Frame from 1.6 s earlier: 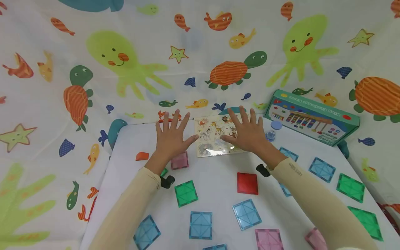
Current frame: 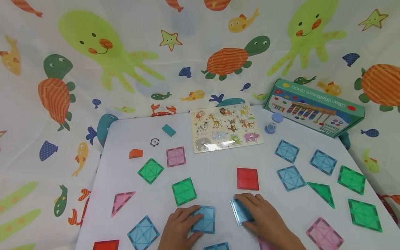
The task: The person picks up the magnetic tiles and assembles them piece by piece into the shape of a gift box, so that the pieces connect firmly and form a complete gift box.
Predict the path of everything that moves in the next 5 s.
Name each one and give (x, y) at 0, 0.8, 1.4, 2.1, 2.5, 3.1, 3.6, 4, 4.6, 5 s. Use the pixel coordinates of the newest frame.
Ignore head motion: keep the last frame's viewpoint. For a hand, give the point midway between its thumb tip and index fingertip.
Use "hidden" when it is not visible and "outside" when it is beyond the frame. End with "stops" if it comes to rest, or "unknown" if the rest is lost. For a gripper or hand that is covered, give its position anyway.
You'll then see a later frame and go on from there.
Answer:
blue square magnetic tile: (243, 211) (228, 215) stops
red square magnetic tile: (248, 178) (248, 178) (247, 179) (253, 196) (251, 208) stops
pink square magnetic tile: (265, 244) (265, 244) (265, 244) (265, 244) (265, 244) (273, 241) (273, 240) (278, 228) (275, 206) (275, 207)
right hand: (235, 213) (218, 216) (241, 187) (254, 200) (249, 210) (256, 225) (266, 234) (266, 229) (266, 207) (250, 210)

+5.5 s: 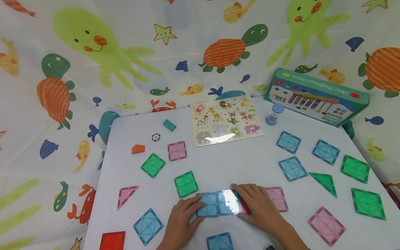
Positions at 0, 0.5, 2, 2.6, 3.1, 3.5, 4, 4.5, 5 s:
blue square magnetic tile: (292, 169) (294, 168) (269, 176) stops
green square magnetic tile: (186, 185) (186, 185) (186, 185) (194, 177) (203, 182) stops
blue square magnetic tile: (289, 142) (289, 142) (289, 142) (289, 142) (289, 142) (289, 142) (289, 141) (272, 147) (254, 151)
left hand: (202, 212) (201, 212) (198, 208) (194, 192) (202, 199) stops
right hand: (231, 202) (266, 175) (265, 186) unknown

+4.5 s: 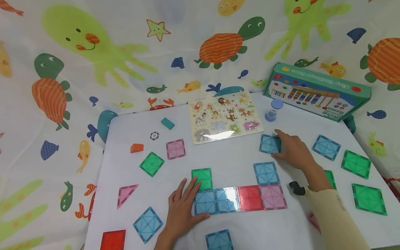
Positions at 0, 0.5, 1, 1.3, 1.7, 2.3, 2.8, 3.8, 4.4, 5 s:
blue square magnetic tile: (271, 144) (253, 149) (231, 163) (223, 175) stops
blue square magnetic tile: (326, 147) (326, 147) (326, 147) (326, 147) (326, 147) (323, 146) (265, 145) (239, 157) (242, 173) (243, 175)
right hand: (272, 144) (252, 149) (229, 162) (220, 174) (229, 169) (307, 150) (254, 154) (228, 172) (231, 187) (259, 179)

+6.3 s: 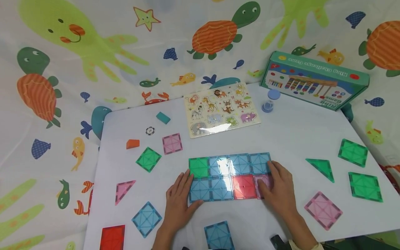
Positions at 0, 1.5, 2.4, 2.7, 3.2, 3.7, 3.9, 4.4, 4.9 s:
pink square magnetic tile: (266, 185) (266, 185) (259, 183) stops
blue square magnetic tile: (261, 163) (261, 161) (252, 160) stops
right hand: (262, 173) (269, 169) (251, 172) (249, 172) (251, 179) (252, 189) stops

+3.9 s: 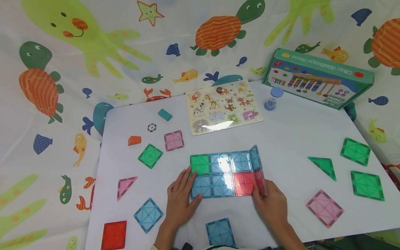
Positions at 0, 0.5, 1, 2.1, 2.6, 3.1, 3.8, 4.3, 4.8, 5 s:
pink square magnetic tile: (325, 208) (325, 208) (325, 208) (325, 208) (325, 208) (316, 200) (304, 189) (271, 146) (250, 136) (247, 137)
left hand: (195, 184) (195, 184) (195, 184) (189, 180) (189, 180) (190, 180) (193, 182) (193, 184) (196, 191) (197, 192)
right hand: (254, 188) (253, 188) (251, 187) (252, 187) (251, 187) (291, 193) (299, 190) (266, 150) (246, 140) (242, 141)

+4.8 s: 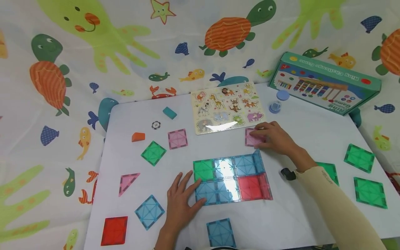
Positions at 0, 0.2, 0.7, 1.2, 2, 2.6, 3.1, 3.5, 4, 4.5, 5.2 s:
pink square magnetic tile: (255, 138) (251, 139) (242, 142) (241, 148) stops
blue square magnetic tile: (149, 212) (149, 212) (149, 212) (149, 212) (154, 211) (185, 165) (217, 146) (222, 147) stops
blue square magnetic tile: (221, 234) (221, 234) (221, 234) (221, 234) (221, 234) (221, 234) (221, 234) (221, 234) (221, 234) (221, 231) (231, 221)
right hand: (250, 141) (246, 143) (238, 145) (239, 144) (262, 146) (261, 147) (261, 148) stops

